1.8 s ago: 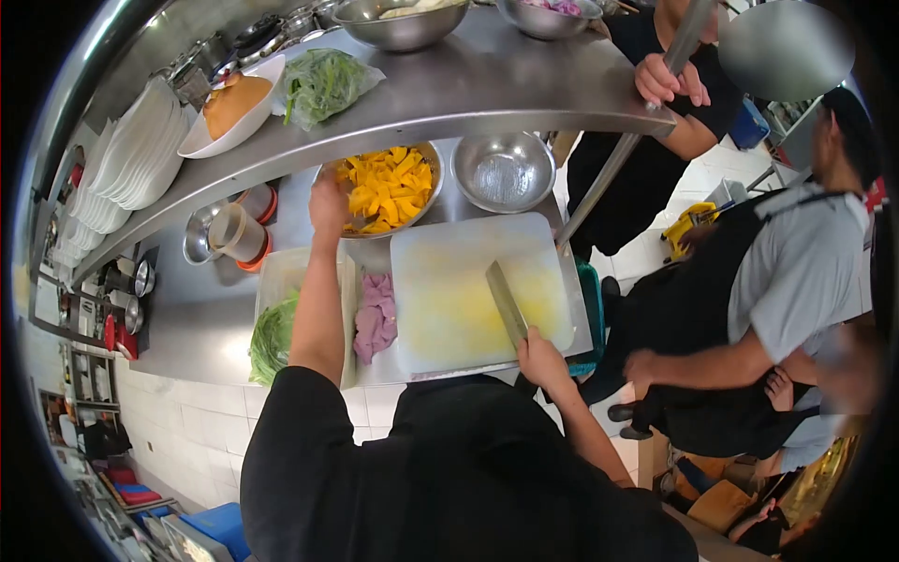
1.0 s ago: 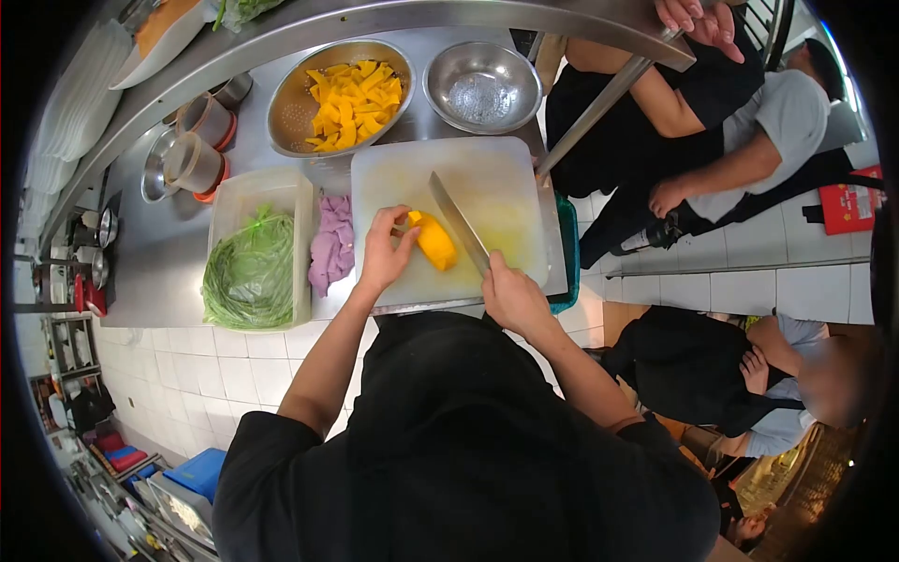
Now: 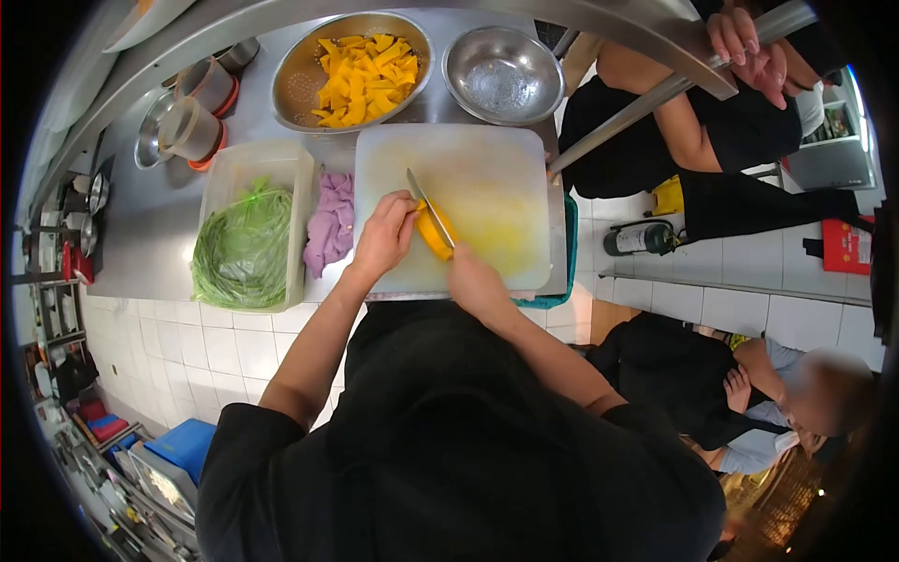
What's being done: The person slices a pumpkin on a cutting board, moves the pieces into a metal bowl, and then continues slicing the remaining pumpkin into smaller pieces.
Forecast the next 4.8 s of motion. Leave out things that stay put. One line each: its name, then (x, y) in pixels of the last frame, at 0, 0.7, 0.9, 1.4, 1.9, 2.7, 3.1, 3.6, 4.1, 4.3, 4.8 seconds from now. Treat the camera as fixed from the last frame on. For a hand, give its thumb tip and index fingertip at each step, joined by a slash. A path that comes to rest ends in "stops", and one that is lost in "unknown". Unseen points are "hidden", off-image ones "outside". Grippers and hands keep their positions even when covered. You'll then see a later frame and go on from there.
steel cleaver knife: (431, 211) (462, 212) (463, 216) (445, 223) (431, 202) (413, 194) (404, 198) (417, 209) (423, 237) (405, 218) (393, 202)
peeled pumpkin chunk: (433, 232) (430, 230) (431, 230) (438, 232) (432, 229) (413, 224) (405, 223) (399, 226) (407, 231) (402, 228) (398, 231)
left hand: (415, 215)/(415, 205) (415, 219)/(413, 197) (417, 227)/(428, 203) (424, 234)/(441, 212) (419, 235)/(435, 210) (401, 223)/(406, 197) (397, 223)/(400, 196) (395, 219)/(386, 205) (393, 221)/(389, 207) (392, 221)/(386, 206) (388, 225)/(382, 214)
right hand: (457, 268)/(463, 260) (487, 260)/(492, 250) (489, 272)/(492, 259) (470, 278)/(475, 265) (460, 260)/(466, 245) (446, 244)/(451, 231) (438, 243)/(443, 231) (444, 249)/(449, 237) (462, 290)/(467, 279) (438, 267)/(443, 258) (429, 250)/(431, 236)

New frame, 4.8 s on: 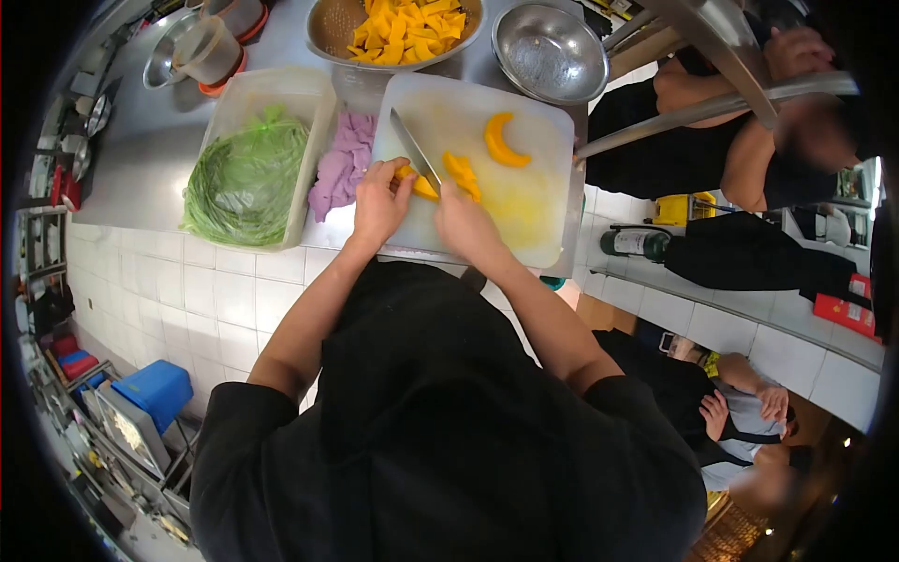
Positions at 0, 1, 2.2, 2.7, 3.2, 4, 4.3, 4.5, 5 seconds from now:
steel cleaver knife: (417, 153) (421, 159) (520, 199) (491, 231) (487, 199) (553, 212) (527, 210) (499, 205) (478, 167)
crescent pumpkin wedge: (497, 145) (497, 145) (497, 145) (497, 145) (497, 145) (500, 134) (478, 176) (478, 200) (472, 195)
bunch of pumpkin slices: (461, 174) (461, 174) (465, 180) (484, 170) (477, 146) hidden hidden hidden hidden
left hand: (409, 175)/(404, 163) (409, 189)/(407, 181) (474, 202)/(465, 151) (501, 193)/(484, 159) (493, 159)/(478, 133) (496, 111)/(486, 100) (470, 168)/(473, 150) (471, 183)/(482, 168) (462, 185)/(471, 171)
right hand: (446, 209)/(450, 195) (456, 222)/(462, 209) (527, 243)/(522, 234) (488, 245)/(491, 230) (483, 230)/(483, 218) (547, 265)/(556, 260) (529, 264)/(538, 260) (514, 267)/(521, 260) (495, 227)/(497, 220)

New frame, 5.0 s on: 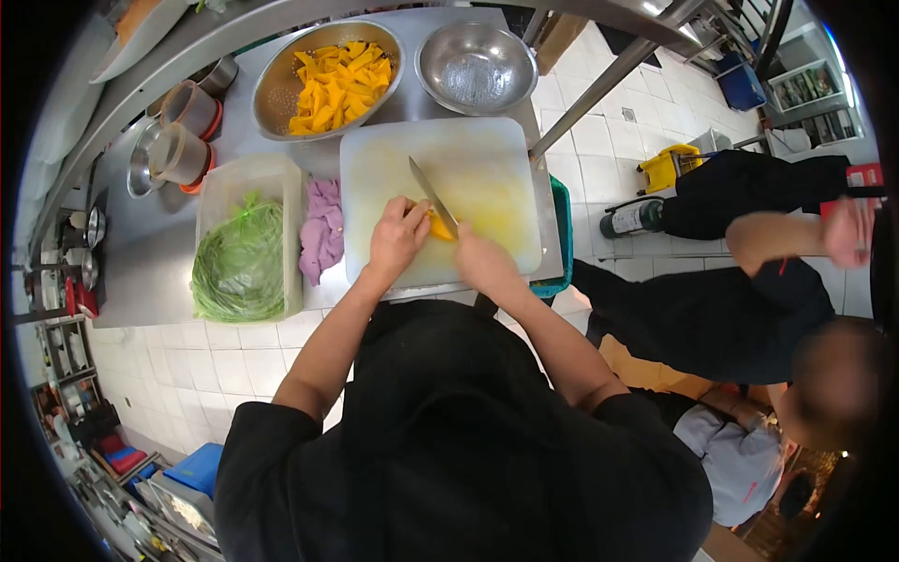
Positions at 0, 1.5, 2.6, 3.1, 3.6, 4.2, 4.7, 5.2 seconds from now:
steel cleaver knife: (435, 198) (416, 199) (395, 194) (406, 211) (396, 195) (445, 187) (506, 237) (421, 192)
crescent pumpkin wedge: (438, 225) (422, 223) (410, 216) (408, 220) (405, 217) hidden hidden hidden
bunch of pumpkin slices: hidden (443, 205) (443, 205) (443, 205) (443, 205) (421, 209) (447, 200) (400, 134)
left hand: (426, 219)/(429, 204) (406, 226)/(409, 218) (393, 228)/(405, 219) (389, 228)/(400, 213) (392, 224)/(397, 213) (408, 211)/(401, 192) (478, 210)/(460, 191) (413, 133)/(396, 121)
right hand: (467, 248)/(468, 241) (455, 251)/(458, 236) (435, 237)/(436, 225) (453, 259)/(452, 249) (434, 242)/(437, 230) (465, 230)/(470, 220) (509, 272)/(507, 270) (424, 213)/(429, 212)

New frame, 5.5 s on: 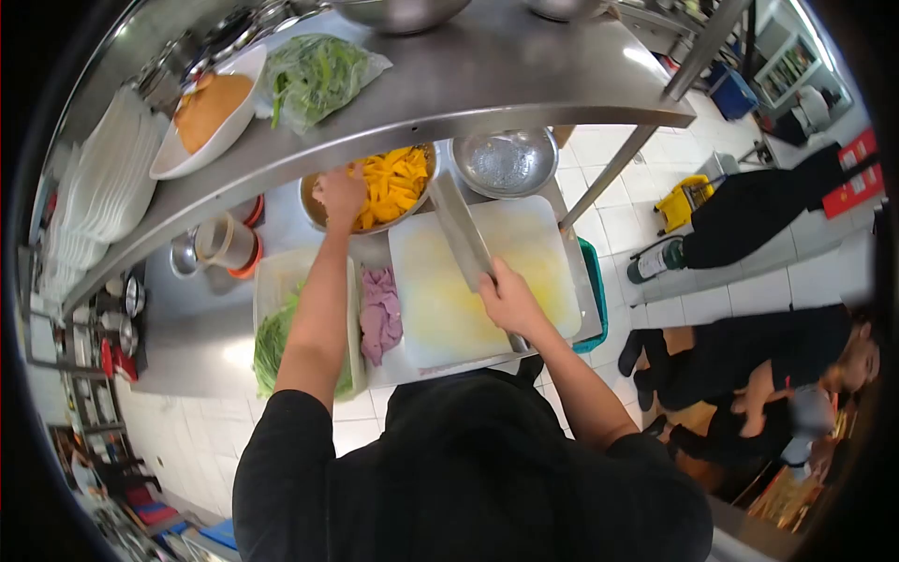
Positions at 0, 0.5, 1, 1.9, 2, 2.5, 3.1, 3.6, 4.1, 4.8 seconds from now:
steel cleaver knife: (462, 232) (519, 296) (545, 275) (519, 298) (514, 287) (505, 283) (494, 307) (468, 290) (455, 287) (501, 308)
peeled pumpkin chunk: hidden hidden hidden (399, 238) (447, 287) (476, 302) (474, 308) (463, 302) (448, 296) (482, 307)
left hand: (360, 166)/(348, 172) (347, 161)/(343, 144) (352, 167)/(351, 154) (375, 227)/(370, 211) (425, 270)/(422, 258) (461, 295)/(449, 273) (456, 300)/(450, 291) (444, 296)/(437, 288) (427, 280)/(414, 275) (466, 308)/(470, 290)
right hand: (481, 277)/(487, 276) (517, 346)/(521, 338) (549, 325)/(550, 314) (544, 327)/(550, 319) (536, 330)/(544, 324) (532, 330)/(537, 322) (533, 353)/(539, 346) (510, 335)/(512, 328) (492, 322)/(492, 317) (540, 348)/(541, 339)

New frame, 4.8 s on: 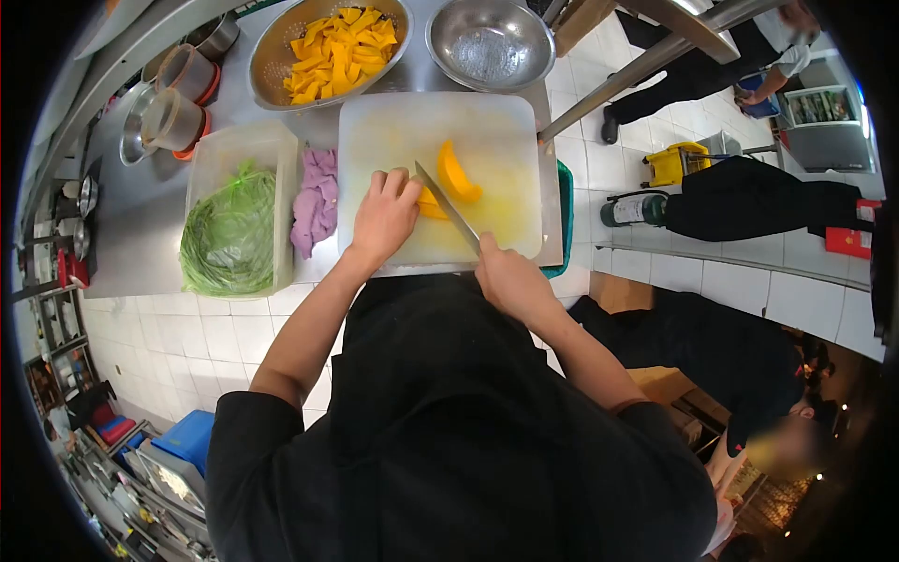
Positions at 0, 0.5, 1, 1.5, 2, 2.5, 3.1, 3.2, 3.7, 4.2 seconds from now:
steel cleaver knife: (449, 209) (433, 183) (434, 203) (403, 175) (420, 203) (406, 185) (396, 180) (401, 194) (397, 176) (384, 185)
peeled pumpkin chunk: (428, 204) (429, 204) (421, 200) (401, 192) (399, 196) (394, 200) (389, 197) stops
left hand: (410, 203)/(417, 182) (412, 199)/(420, 182) (407, 201)/(414, 181) (392, 196)/(390, 176) (394, 191)/(385, 178) (384, 197)/(374, 180) (384, 195)/(378, 181) (383, 196)/(376, 183) (377, 201)/(366, 188) (384, 205)/(377, 195)
right hand: (487, 265)/(491, 254) (469, 240)/(471, 231) (467, 251)/(469, 240) (437, 227)/(441, 219) (463, 259)/(465, 252) (449, 239)/(453, 229) (437, 232)/(440, 223) (441, 244)/(443, 234) (437, 227)/(442, 217) (424, 236)/(429, 224)

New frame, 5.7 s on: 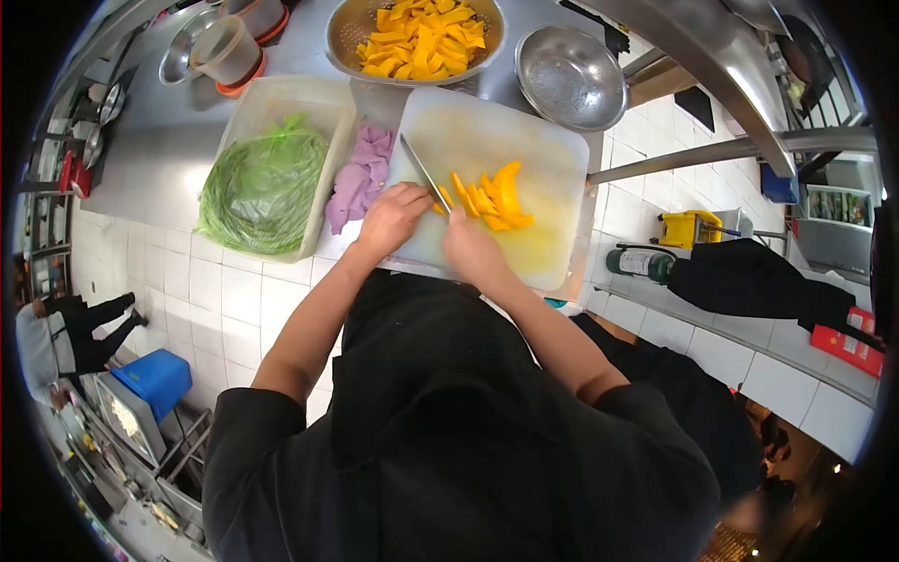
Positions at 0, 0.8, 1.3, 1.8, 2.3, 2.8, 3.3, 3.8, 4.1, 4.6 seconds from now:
steel cleaver knife: (426, 173) (424, 165) (465, 177) (539, 218) (540, 237) (498, 259) (482, 102) (624, 214) (547, 218) (501, 228)
crescent pumpkin wedge: (508, 194) (508, 194) (508, 194) (543, 185) (541, 191) (541, 191) (541, 191) (540, 196) (473, 198) (479, 213)
bunch of pumpkin slices: (479, 201) (479, 201) (479, 201) (500, 201) (511, 216) (503, 208) (415, 39) hidden hidden hidden
left hand: (419, 211)/(432, 202) (415, 205)/(418, 198) (431, 204)/(424, 174) (516, 234)/(508, 189) (520, 229)/(507, 202) (516, 218)/(504, 192) (432, 27)/(418, 18) (547, 186)/(542, 164) (468, 185)/(471, 163) (465, 203)/(480, 184)
right hand: (455, 237)/(458, 224) (454, 225)/(458, 214) (485, 227)/(491, 221) (552, 258)/(557, 259) (550, 273)/(548, 277) (499, 273)/(493, 266) (484, 151)/(481, 156) (597, 264)/(595, 267) (549, 268)/(556, 264) (518, 287)/(524, 280)

